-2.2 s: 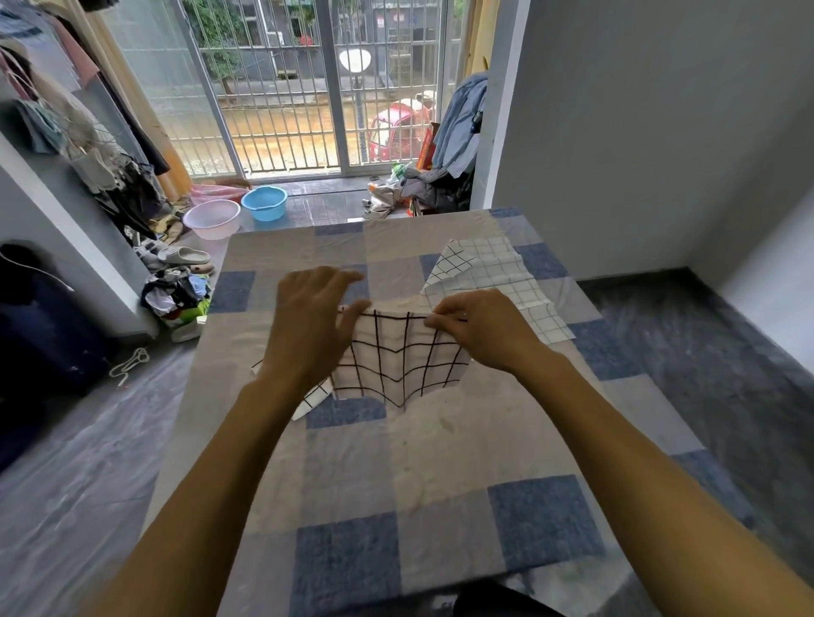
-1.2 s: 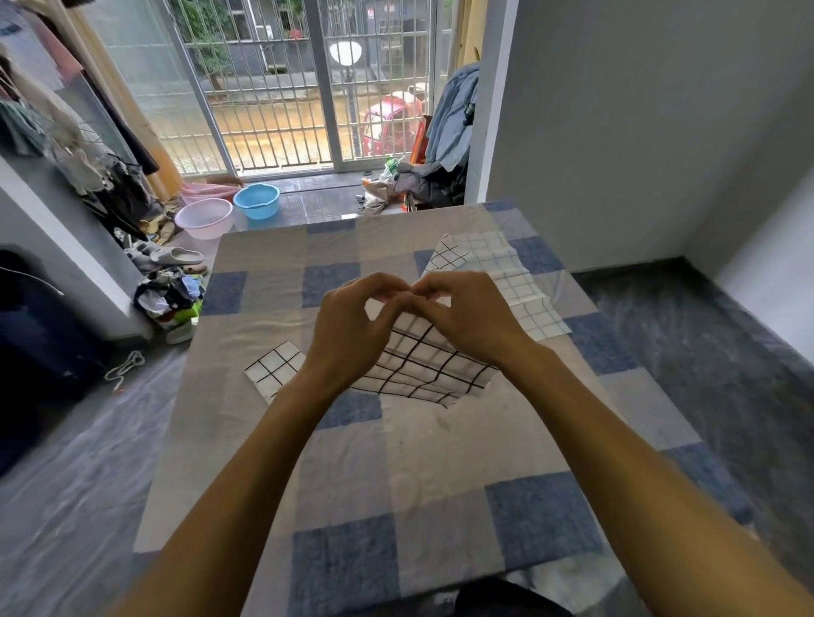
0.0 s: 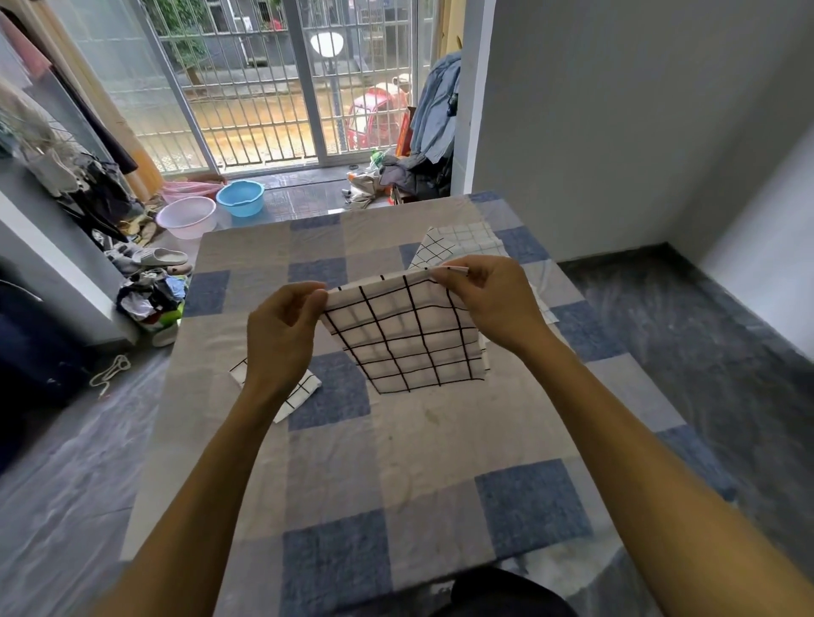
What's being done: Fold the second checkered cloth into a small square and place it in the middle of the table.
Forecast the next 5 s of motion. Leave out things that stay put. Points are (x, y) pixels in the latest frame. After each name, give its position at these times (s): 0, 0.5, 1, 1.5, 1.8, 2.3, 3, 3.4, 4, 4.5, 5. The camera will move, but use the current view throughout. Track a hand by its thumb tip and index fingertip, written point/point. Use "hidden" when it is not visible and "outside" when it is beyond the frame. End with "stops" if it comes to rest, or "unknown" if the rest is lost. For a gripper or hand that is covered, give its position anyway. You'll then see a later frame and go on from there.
white checkered cloth: (410, 331) (410, 334) (421, 322) (400, 340) (395, 317) (405, 304) (364, 339) (376, 345) (357, 323) (375, 279) (395, 128)
left hand: (322, 291)/(324, 282) (340, 292)/(341, 286) (369, 294)/(368, 291) (389, 275)/(392, 269) (364, 280)/(363, 283) (379, 320)/(378, 327) (353, 297)/(363, 303) (351, 289)/(347, 271) (323, 263)/(329, 262) (347, 215)/(356, 210) (331, 32)/(336, 37)
right hand: (433, 267)/(430, 270) (445, 265)/(448, 284) (462, 261)/(459, 278) (383, 279)/(379, 261) (368, 254)/(369, 253) (390, 239)/(393, 216) (374, 309)/(370, 304) (370, 303)/(375, 309) (385, 304)/(387, 312) (394, 260)/(398, 244) (407, 40)/(421, 116)

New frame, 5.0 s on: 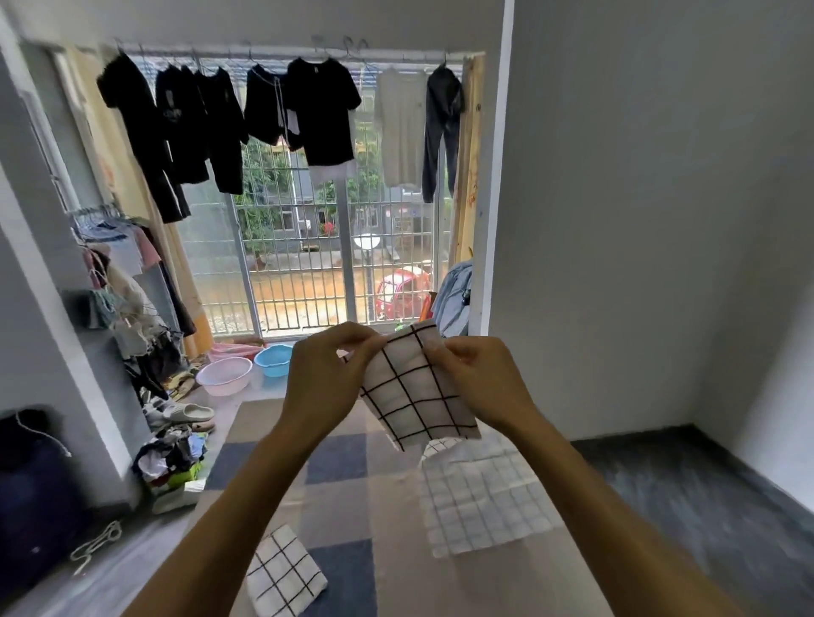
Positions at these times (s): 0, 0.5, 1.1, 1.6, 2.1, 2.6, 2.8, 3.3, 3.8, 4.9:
white checkered cloth: (417, 387) (468, 315) (504, 308) (479, 317) (453, 314) (461, 360) (457, 368) (447, 381) (419, 431) (359, 563)
left hand: (382, 336)/(385, 338) (426, 278)/(421, 287) (475, 261)/(459, 237) (470, 247)/(478, 250) (437, 266)/(443, 269) (432, 329)/(434, 328) (433, 336)/(435, 332) (421, 367)/(421, 381) (397, 435)/(400, 454) (332, 562)/(328, 555)
right hand: (427, 337)/(435, 375) (499, 252)/(487, 284) (523, 266)/(523, 267) (495, 283)/(489, 291) (499, 291)/(490, 278) (467, 316)/(461, 324) (463, 325)/(461, 333) (465, 345)/(460, 354) (439, 402)/(436, 404) (386, 538)/(391, 538)

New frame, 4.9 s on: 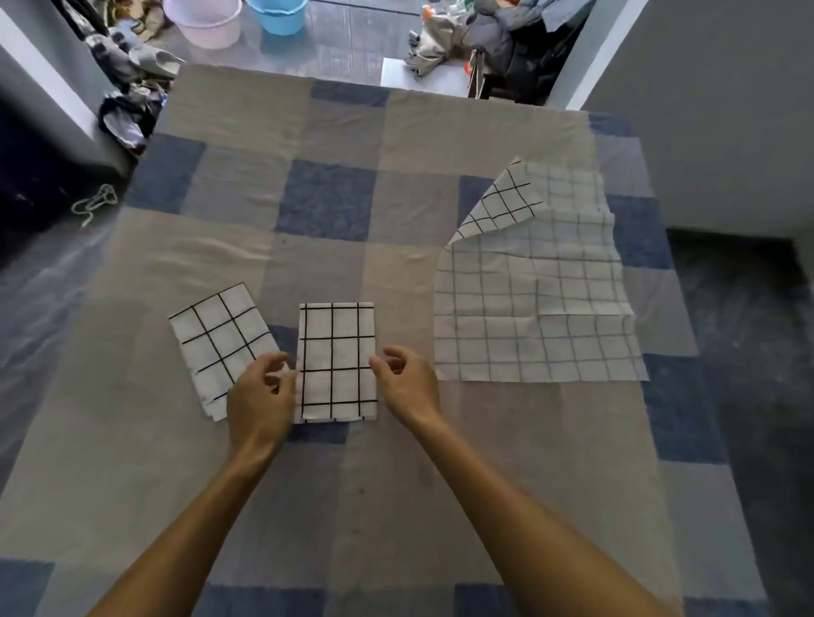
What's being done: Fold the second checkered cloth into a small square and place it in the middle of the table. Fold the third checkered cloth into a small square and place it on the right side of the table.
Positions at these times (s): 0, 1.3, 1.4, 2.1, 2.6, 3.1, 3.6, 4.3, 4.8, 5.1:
white checkered cloth: (539, 280) (539, 280) (539, 280) (502, 304) (478, 355) (545, 379) (542, 534) (492, 590) (496, 539) (482, 534)
left hand: (294, 368)/(289, 355) (482, 382)/(464, 372) (486, 366)/(466, 367) (442, 316)/(444, 306) (374, 337)/(367, 337) (397, 371)/(402, 370) outside outside (434, 509)/(446, 487) (420, 445)/(421, 458)
right hand: (375, 353)/(384, 346) (527, 389)/(540, 360) (529, 388)/(541, 358) (570, 346)/(570, 356) (682, 367)/(672, 368) outside outside outside (614, 576)/(611, 616) (603, 544)/(597, 574)

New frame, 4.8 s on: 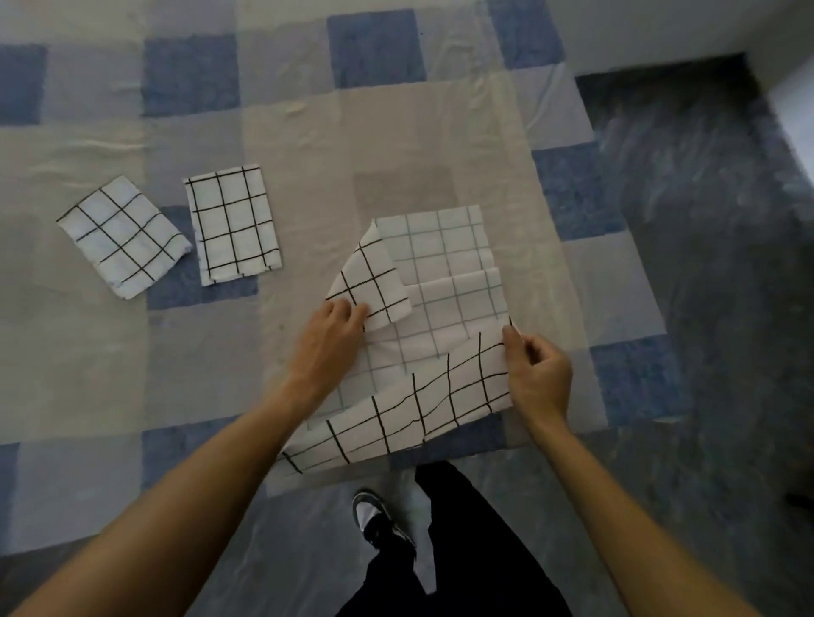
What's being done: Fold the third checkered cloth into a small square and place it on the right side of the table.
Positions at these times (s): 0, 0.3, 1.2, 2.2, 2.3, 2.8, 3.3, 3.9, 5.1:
white checkered cloth: (417, 343) (400, 339) (396, 310) (399, 295) (399, 295) (390, 289) (386, 288) stops
left hand: (352, 330)/(360, 309) (314, 266)/(321, 280) (304, 361)/(287, 368) (336, 323)/(303, 298) (340, 323)/(315, 293) (279, 256)/(270, 259) (279, 232)/(256, 216) (352, 336)/(320, 302) (363, 387)/(338, 345)
right hand: (507, 328)/(508, 362) (497, 308)/(495, 334) (525, 258)/(517, 292) (503, 222)/(503, 253) (505, 228)/(507, 259) (483, 214)/(489, 246) (469, 183)/(472, 208) (394, 321)/(400, 283) (439, 363)/(448, 321)

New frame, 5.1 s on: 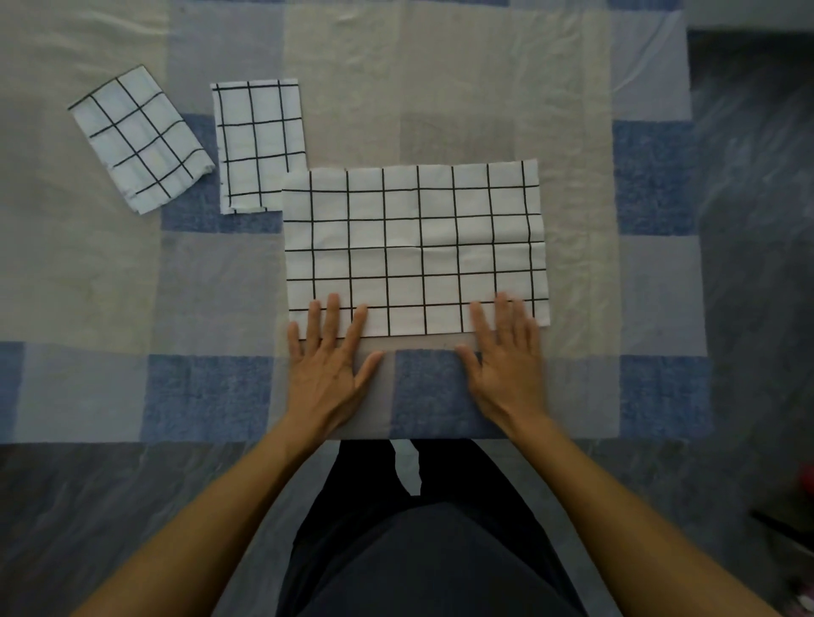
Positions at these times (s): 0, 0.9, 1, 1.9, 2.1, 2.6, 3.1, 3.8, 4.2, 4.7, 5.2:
white checkered cloth: (416, 249) (423, 256) (422, 254) (421, 251) (421, 251) (421, 251) (421, 251) (425, 217) (450, 56) (445, 3) outside
left hand: (377, 352)/(358, 304) (309, 179)/(302, 175) (302, 174)/(299, 175) (388, 308)/(365, 259) (413, 339)/(407, 289) (420, 331)/(411, 328) (403, 339)/(407, 332) (415, 213)/(401, 226) outside unknown
right hand: (460, 343)/(478, 300) (375, 276)/(389, 236) (376, 277)/(390, 236) (478, 296)/(500, 255) (478, 298)/(497, 260) (486, 360)/(484, 333) (484, 363)/(484, 328) (457, 213)/(459, 218) outside unknown

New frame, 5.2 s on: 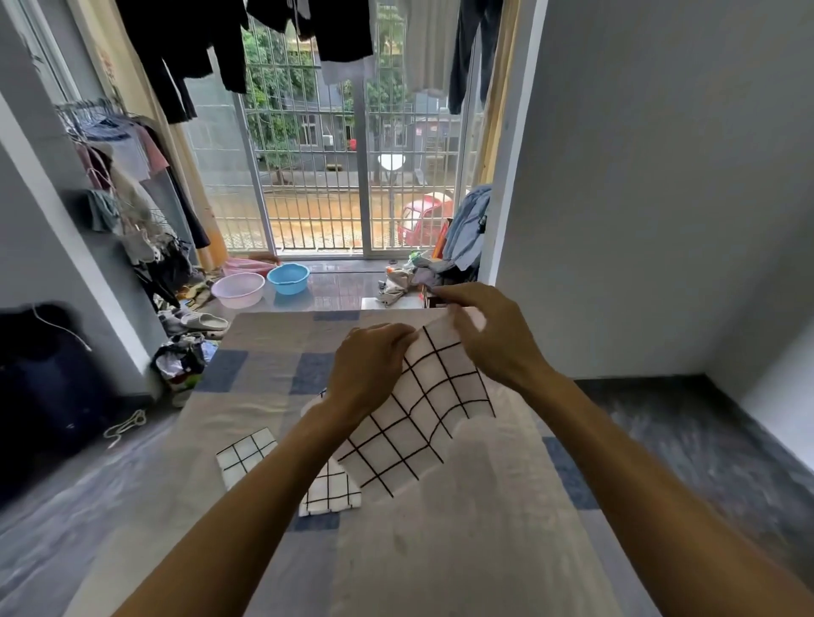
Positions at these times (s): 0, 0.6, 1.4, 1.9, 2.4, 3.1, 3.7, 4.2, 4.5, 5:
white checkered cloth: (412, 405) (404, 359) (399, 354) (411, 350) (396, 343) (401, 339) (397, 340) (414, 380) (408, 382) (380, 363)
left hand: (416, 329)/(417, 330) (362, 314)/(362, 313) (361, 308)/(358, 303) (372, 288)/(346, 265) (361, 303)/(361, 307) (353, 298)/(355, 299) (350, 302)/(351, 306) (417, 311)/(417, 295) (415, 302)/(415, 308) (373, 280)/(373, 284)
right hand: (452, 304)/(435, 288) (439, 274)/(434, 279) (407, 308)/(405, 311) (422, 293)/(428, 313) (435, 297)/(427, 306) (435, 293)/(430, 295) (444, 293)/(439, 297) (409, 315)/(409, 321) (409, 315)/(409, 326) (438, 340)/(443, 361)

